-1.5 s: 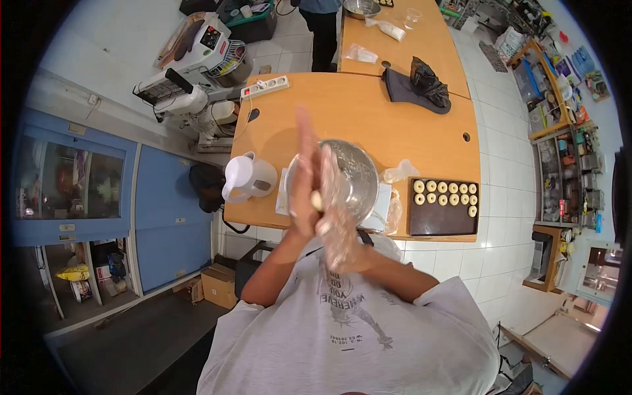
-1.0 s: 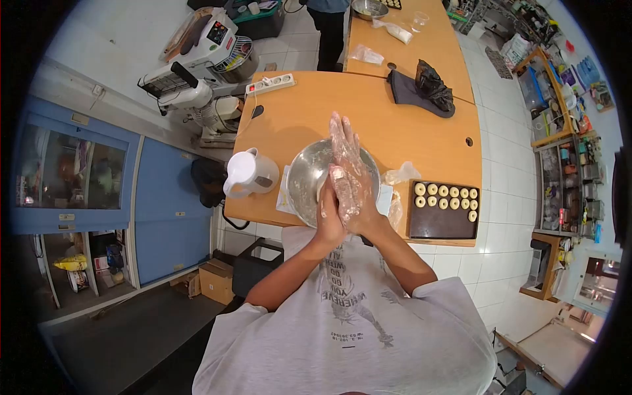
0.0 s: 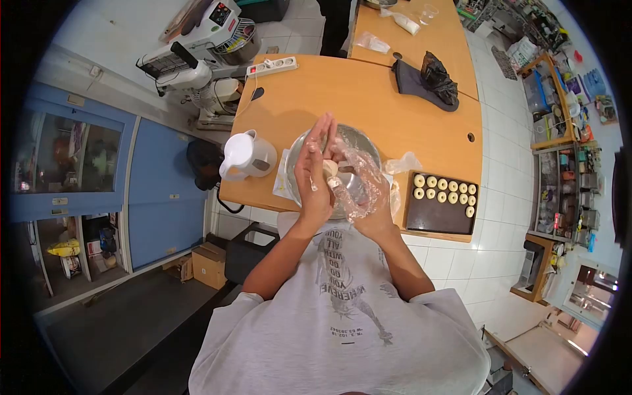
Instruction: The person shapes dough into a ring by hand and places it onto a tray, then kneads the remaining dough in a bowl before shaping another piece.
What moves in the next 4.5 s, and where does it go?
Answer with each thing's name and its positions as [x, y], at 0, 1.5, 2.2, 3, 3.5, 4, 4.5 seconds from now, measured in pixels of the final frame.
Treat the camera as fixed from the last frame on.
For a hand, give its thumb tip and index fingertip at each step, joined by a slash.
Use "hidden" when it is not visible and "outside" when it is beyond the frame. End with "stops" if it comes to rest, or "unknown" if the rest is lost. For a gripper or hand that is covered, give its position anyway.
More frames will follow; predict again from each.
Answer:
small pale dough piece: [330, 169] [311, 173] [335, 172] [330, 169] [327, 167] [317, 163] [309, 175]
left hand: [313, 140]/[324, 115] [250, 131]/[295, 83] [310, 164]/[325, 111] [328, 146]/[332, 118] [316, 140]/[337, 119] [312, 144]/[319, 109] [262, 141]/[301, 112]
right hand: [333, 180]/[335, 150] [318, 180]/[318, 132] [329, 159]/[341, 118] [327, 151]/[341, 107] [373, 145]/[371, 102] [322, 177]/[325, 151] [313, 188]/[316, 157]

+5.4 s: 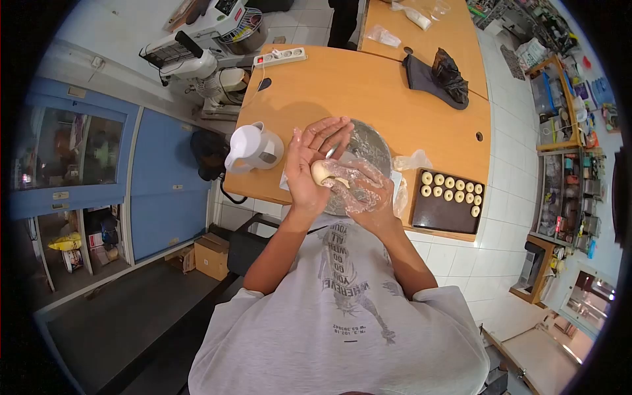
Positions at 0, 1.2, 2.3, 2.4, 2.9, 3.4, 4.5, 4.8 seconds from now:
small pale dough piece: [322, 173] [310, 165] [348, 187] [344, 182] [329, 169] hidden hidden hidden
left hand: [292, 128]/[335, 117] [299, 120]/[306, 111] [331, 161]/[348, 103] [330, 127]/[327, 89] [305, 119]/[320, 88] [311, 141]/[327, 114] [336, 140]/[350, 99] [329, 148]/[344, 116]
right hand: [335, 187]/[333, 167] [327, 192]/[320, 172] unknown

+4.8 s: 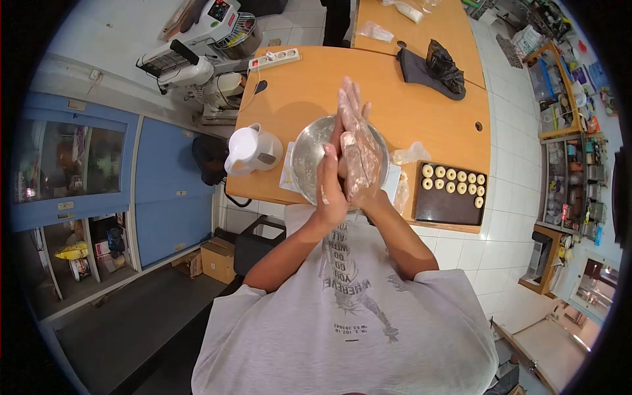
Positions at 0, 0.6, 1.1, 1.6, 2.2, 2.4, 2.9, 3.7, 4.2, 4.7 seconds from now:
small pale dough piece: hidden [345, 155] [323, 168] [315, 167] [313, 165] [313, 170] [323, 170] [325, 166] [345, 150] [335, 156]
left hand: [317, 143]/[333, 111] [327, 139]/[337, 129] [283, 132]/[332, 119] [275, 123]/[336, 94] [272, 119]/[328, 92] [266, 124]/[328, 91] [272, 125]/[335, 94] [277, 124]/[337, 100] [328, 138]/[335, 130] [320, 150]/[326, 148]
right hand: [327, 148]/[335, 102] [344, 169]/[355, 130] [327, 181]/[331, 158] [321, 189]/[319, 159] [317, 199]/[314, 163] [319, 180]/[356, 124] [316, 171]/[375, 125] [329, 162]/[364, 121] [343, 157]/[346, 142] [346, 158]/[347, 140]

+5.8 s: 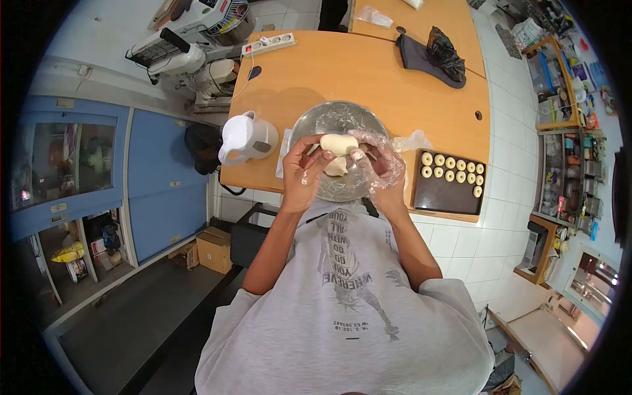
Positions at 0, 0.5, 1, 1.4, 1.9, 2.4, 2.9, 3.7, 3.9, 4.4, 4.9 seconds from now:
small pale dough piece: [339, 144] [337, 151] [340, 150] [349, 150] [344, 151] [342, 151] [340, 158] stops
left hand: [332, 153]/[327, 135] [317, 148]/[325, 137] [326, 148]/[327, 136] [337, 149]/[329, 126] [330, 149]/[339, 132] [339, 157]/[340, 136] [336, 159]/[337, 137] [342, 166]/[344, 144] [339, 161]/[343, 141] [341, 164]/[347, 142] [339, 160]/[346, 147]
right hand: [350, 155]/[353, 133] [353, 152]/[349, 140] [358, 149]/[367, 126] [345, 163]/[351, 137] [348, 164]/[354, 138] [354, 163]/[354, 148] [353, 172]/[351, 149] [358, 171]/[355, 149] stops

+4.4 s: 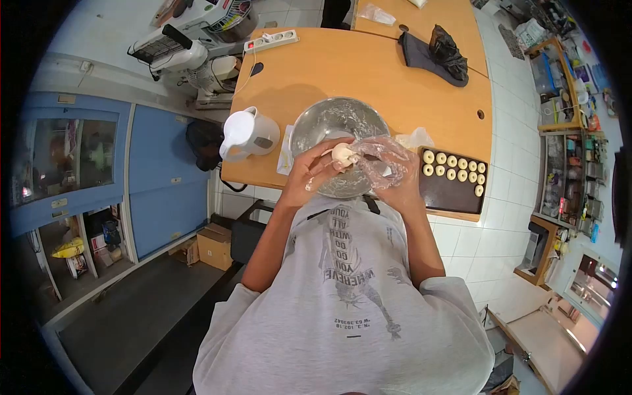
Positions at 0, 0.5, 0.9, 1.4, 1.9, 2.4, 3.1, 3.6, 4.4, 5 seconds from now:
left hand: [343, 159]/[349, 137] [340, 155]/[348, 142] [336, 156]/[344, 142] [333, 153]/[342, 144] [334, 151]/[342, 141] [336, 151]/[345, 143] [346, 153]/[355, 141] [351, 158]/[356, 140] [343, 155]/[352, 141] [334, 144]/[345, 138]

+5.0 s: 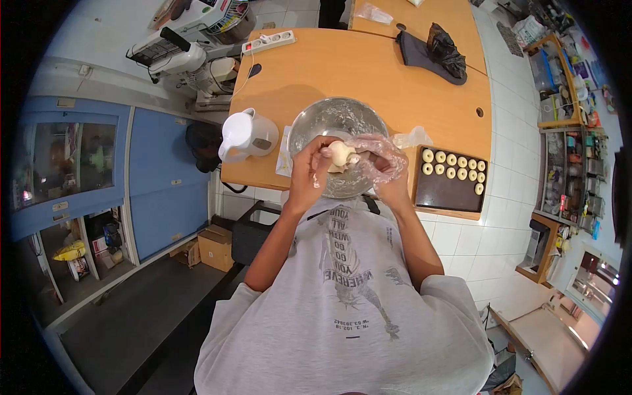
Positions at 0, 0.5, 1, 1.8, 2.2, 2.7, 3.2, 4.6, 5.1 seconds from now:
small pale dough piece: [340, 153] [327, 159] hidden hidden hidden hidden hidden hidden hidden
left hand: [331, 144]/[342, 138] [310, 119]/[346, 109] [304, 121]/[329, 93] [333, 137]/[333, 108] [303, 126]/[318, 98] [316, 133]/[333, 106] [293, 126]/[311, 94] [277, 131]/[313, 88] [286, 147]/[325, 108]
right hand: [354, 156]/[352, 141] [355, 153]/[349, 129] [331, 148]/[326, 115] [339, 138]/[332, 102] [321, 158]/[315, 122] [331, 141]/[324, 106] [315, 162]/[303, 134] [310, 177]/[301, 139] [315, 163]/[302, 134]

